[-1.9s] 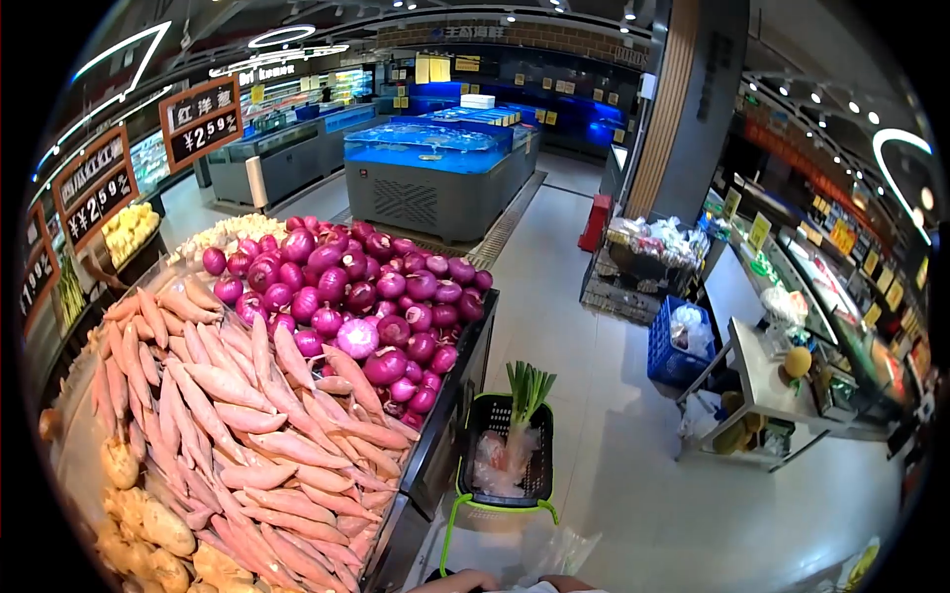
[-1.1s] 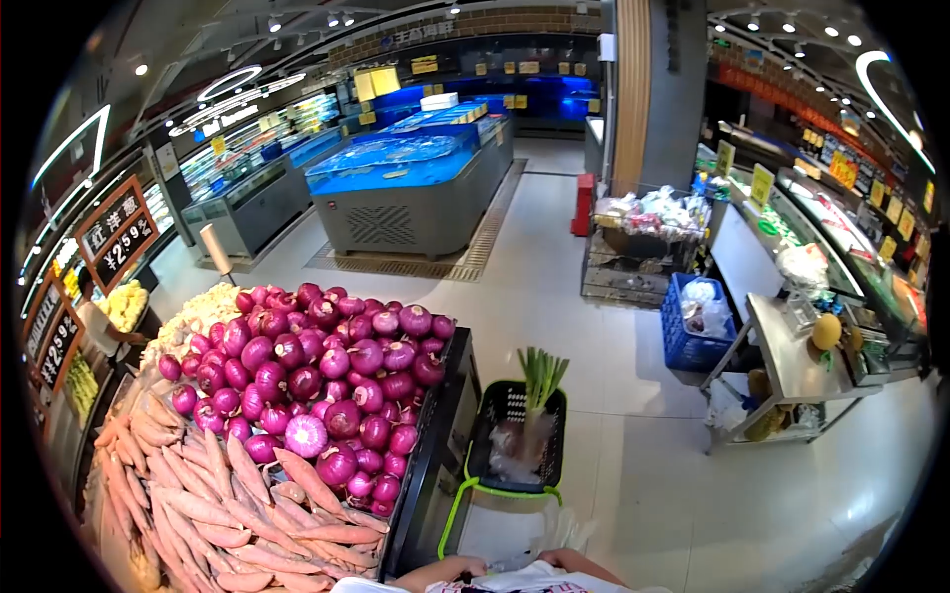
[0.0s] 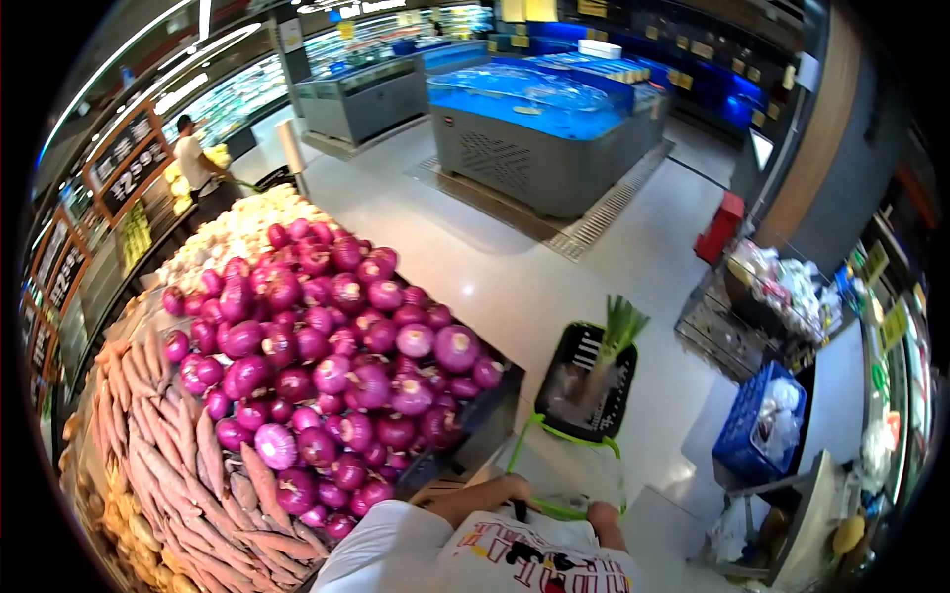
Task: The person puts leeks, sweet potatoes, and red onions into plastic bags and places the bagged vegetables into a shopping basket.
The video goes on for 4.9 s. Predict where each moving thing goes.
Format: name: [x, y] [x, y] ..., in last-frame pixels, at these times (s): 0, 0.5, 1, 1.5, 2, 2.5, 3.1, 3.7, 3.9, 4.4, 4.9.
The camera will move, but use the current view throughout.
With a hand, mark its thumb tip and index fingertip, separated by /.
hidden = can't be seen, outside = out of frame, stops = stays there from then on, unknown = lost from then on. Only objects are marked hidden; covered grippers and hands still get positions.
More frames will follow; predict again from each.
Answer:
black shopping basket with green handle: [586, 385] [662, 380] [674, 351] [670, 310] [651, 286] [603, 287] [545, 290] [482, 260] [464, 250] [449, 241] [452, 252]
clear plastic bag: [572, 486] [704, 441] [727, 397] [728, 330] [701, 280] [661, 305] [613, 333] [538, 318] [515, 306] [481, 288] [487, 293]
left hand: [537, 513]/[520, 499] [689, 478]/[666, 488] [733, 447]/[722, 455] [758, 355]/[752, 364] [731, 298]/[728, 309] [687, 343]/[680, 350] [606, 386]/[603, 387] [557, 335]/[551, 337] [541, 317]/[532, 325] [523, 296]/[513, 300] [518, 294]/[511, 296]
right hand: [589, 506]/[593, 512] [719, 435]/[720, 440] [747, 392]/[748, 393] [746, 327]/[746, 328] [713, 272]/[712, 272] [677, 307]/[677, 310] [626, 345]/[627, 350] [560, 314]/[563, 315] [541, 307]/[545, 308] [494, 276]/[498, 281] [512, 292]/[514, 293]

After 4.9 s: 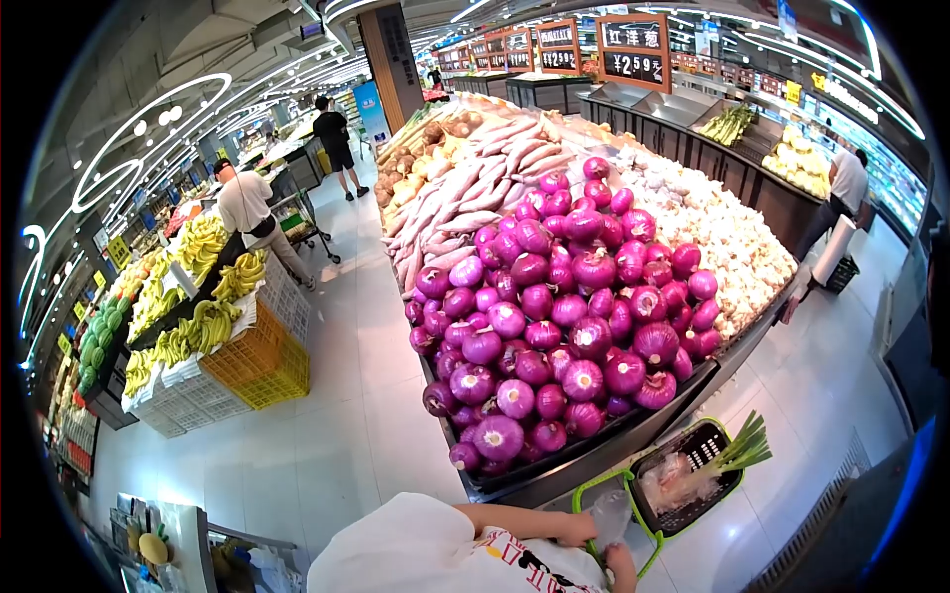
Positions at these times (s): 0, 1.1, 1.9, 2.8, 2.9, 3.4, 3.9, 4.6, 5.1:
clear plastic bag: [610, 517] [637, 479] [863, 347] [615, 464] [603, 458] [394, 338] [389, 267] [441, 266] [376, 264]
red onion: hidden hidden hidden hidden hidden [613, 366] [580, 329] [483, 281] [499, 304]
left hand: [580, 545]/[584, 538] [627, 504]/[619, 470] [766, 304]/[778, 283] [605, 442]/[611, 369] [585, 438]/[610, 388] [312, 274]/[326, 272] [377, 220]/[389, 221] [433, 231]/[441, 237] [377, 250]/[376, 260]
right hand: [606, 548]/[606, 550] [611, 509]/[614, 517] [868, 435]/[873, 416] [632, 462]/[637, 458] [623, 442]/[622, 435] [603, 365]/[619, 338] [573, 346]/[595, 304] [497, 286]/[479, 245] [431, 292]/[435, 278]

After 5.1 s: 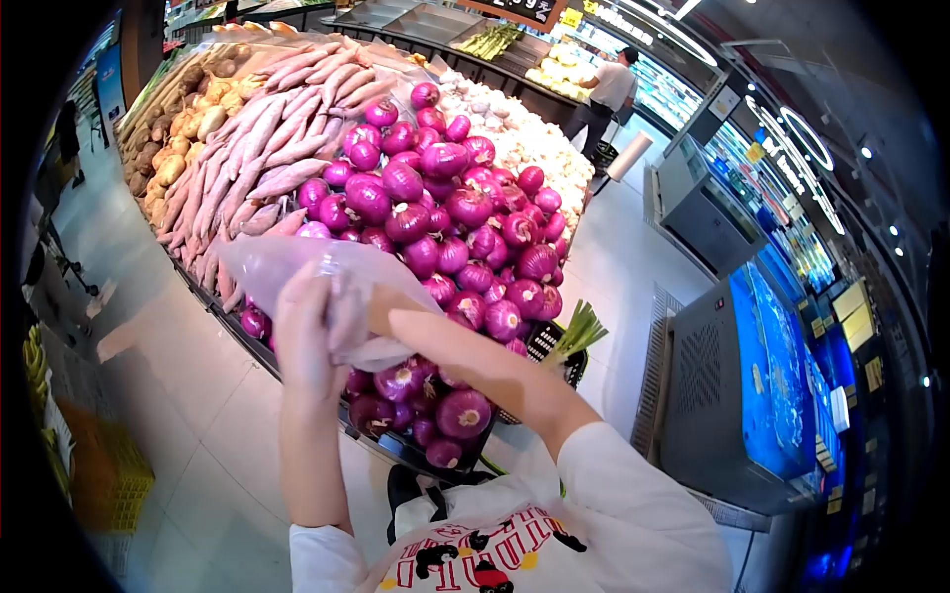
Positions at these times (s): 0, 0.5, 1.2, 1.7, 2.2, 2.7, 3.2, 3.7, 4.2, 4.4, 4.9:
clear plastic bag: [341, 294] [469, 282] [521, 286] [518, 290] [516, 295] [540, 287] [544, 291] [547, 272] [540, 290] [526, 295] [482, 317]
red onion: [499, 283] [452, 290] hidden hidden hidden hidden hidden hidden hidden hidden hidden
red onion: hidden hidden [522, 299] [522, 299] [521, 300] [543, 310] [565, 326] [428, 305] hidden hidden hidden
left hand: [324, 265]/[339, 286] [401, 247]/[415, 261] [470, 265]/[472, 260] [474, 299]/[483, 294] [474, 315]/[479, 309] [499, 289]/[508, 285] [509, 287]/[519, 285] [509, 260]/[519, 253] [488, 274]/[505, 286] [471, 299]/[490, 293] [420, 334]/[404, 316]
right hand: [340, 295]/[332, 272] [440, 263]/[433, 249] [568, 271]/[572, 261] [564, 264]/[566, 249] [556, 301]/[555, 272] [571, 322]/[564, 285] [625, 312]/[578, 304] [464, 312]/[450, 275] [597, 332]/[593, 325] [558, 415]/[562, 408] [532, 433]/[529, 438]

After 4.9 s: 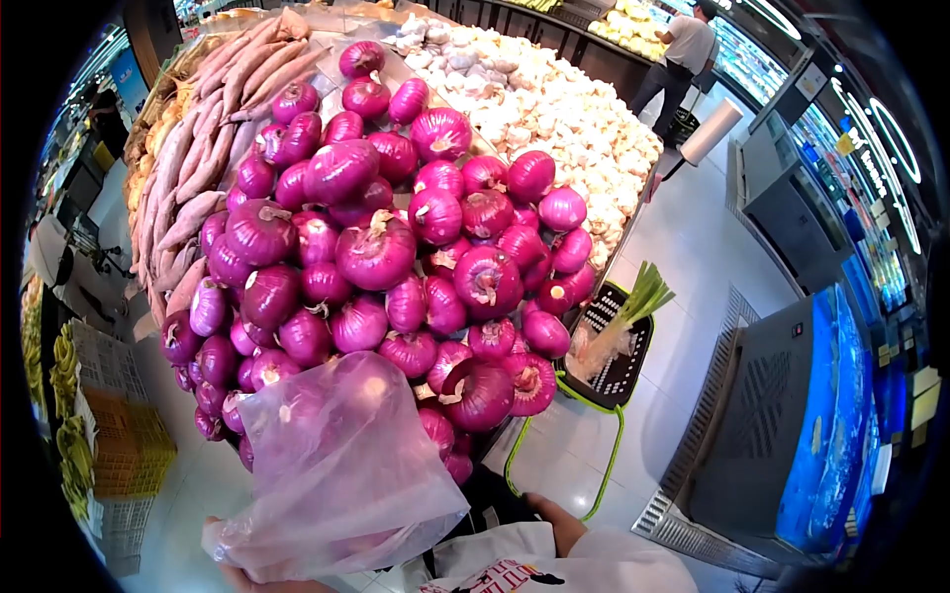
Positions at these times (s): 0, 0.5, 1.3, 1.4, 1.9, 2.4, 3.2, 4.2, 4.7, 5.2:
clear plastic bag: [341, 474] [334, 462] [346, 462] [350, 468] [336, 528] [273, 577] [246, 497] [318, 542] [317, 507] [349, 444]
red onion: [530, 175] [530, 175] [524, 178] [515, 179] [542, 453] [293, 439] hidden hidden hidden hidden
left hand: [195, 536]/[190, 501] [204, 533]/[191, 498] [245, 543]/[216, 525] [245, 542]/[230, 516] [209, 509]/[230, 490] [193, 550]/[216, 543] [109, 432]/[131, 434] [144, 380]/[191, 396] [402, 483]/[294, 386] [359, 399]/[354, 357]
right hand: [519, 497]/[516, 500] [560, 452]/[553, 454] [542, 198]/[538, 149] [531, 197]/[525, 150] [585, 536]/[531, 419] [289, 525]/[252, 445] [390, 482]/[369, 437] [190, 423]/[200, 425] [160, 489]/[187, 484] [355, 519]/[319, 422]

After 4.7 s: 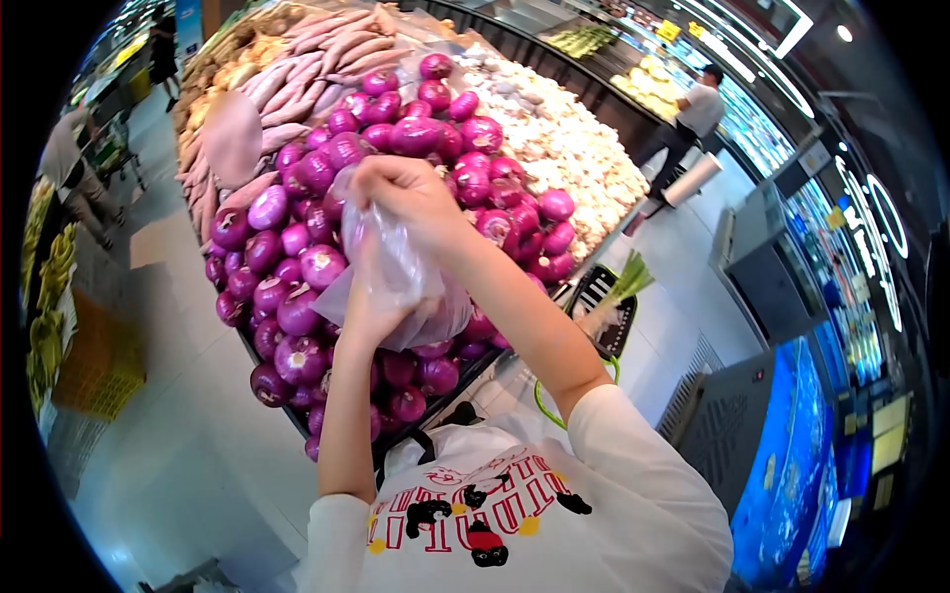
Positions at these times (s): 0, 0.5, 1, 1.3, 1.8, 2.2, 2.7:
clear plastic bag: [395, 274] [407, 272] [506, 314] [656, 409] [676, 412] [665, 370] [649, 343]
left hand: [438, 301]/[388, 221] [419, 251]/[421, 228] [556, 352]/[551, 297] [520, 377]/[525, 375] [639, 371]/[654, 392] [587, 405]/[576, 404] [599, 379]/[586, 375]
right hand: [359, 174]/[353, 197] [399, 318]/[404, 238] [516, 282]/[496, 261] [659, 407]/[638, 397] [711, 400]/[699, 394] [663, 369]/[669, 363] [658, 343]/[657, 341]

